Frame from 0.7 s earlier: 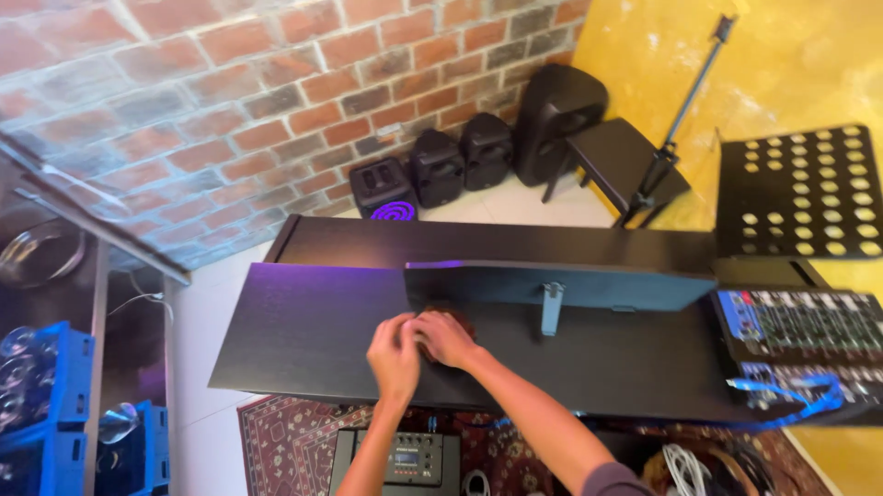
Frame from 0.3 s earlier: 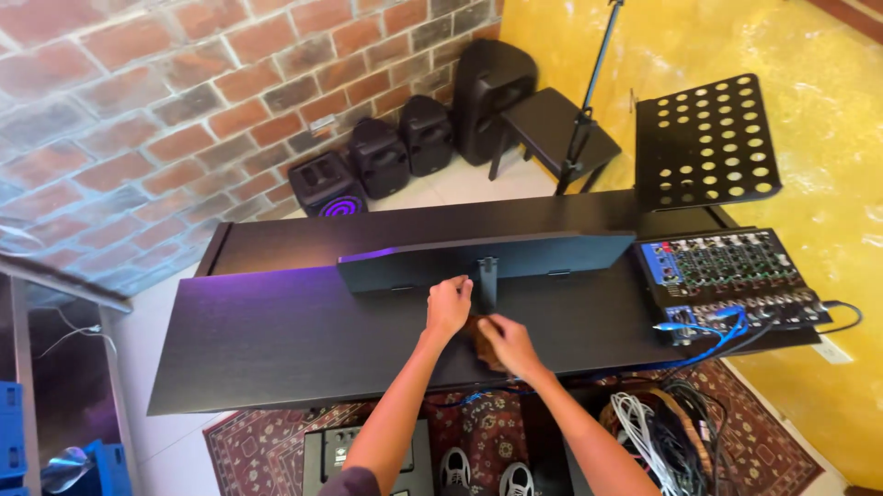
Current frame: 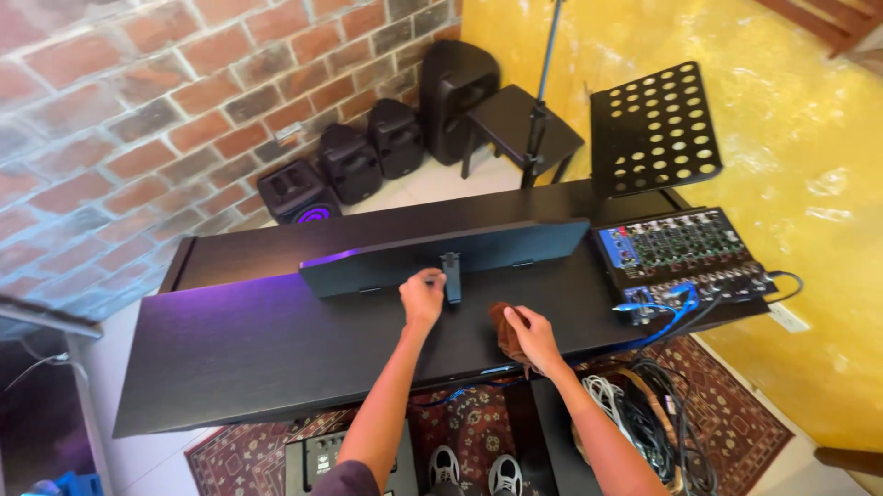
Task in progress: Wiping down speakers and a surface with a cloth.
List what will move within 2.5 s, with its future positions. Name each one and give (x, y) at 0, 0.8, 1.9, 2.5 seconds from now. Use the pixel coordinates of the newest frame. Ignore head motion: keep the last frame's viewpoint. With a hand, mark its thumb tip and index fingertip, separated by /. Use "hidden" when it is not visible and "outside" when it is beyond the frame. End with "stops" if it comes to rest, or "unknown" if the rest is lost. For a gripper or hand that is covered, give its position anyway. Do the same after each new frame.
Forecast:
brown cloth: (508, 332) (529, 341) (528, 339) (550, 364)
black folding piano music rest: (447, 256) (443, 271) (443, 280) (443, 280)
left hand: (444, 275)/(440, 270) (441, 288)/(438, 283) (456, 315)/(448, 302) (539, 359)/(570, 352)
right hand: (507, 311)/(507, 315) (534, 314)/(531, 317) (544, 315)/(530, 319) (557, 386)/(568, 354)

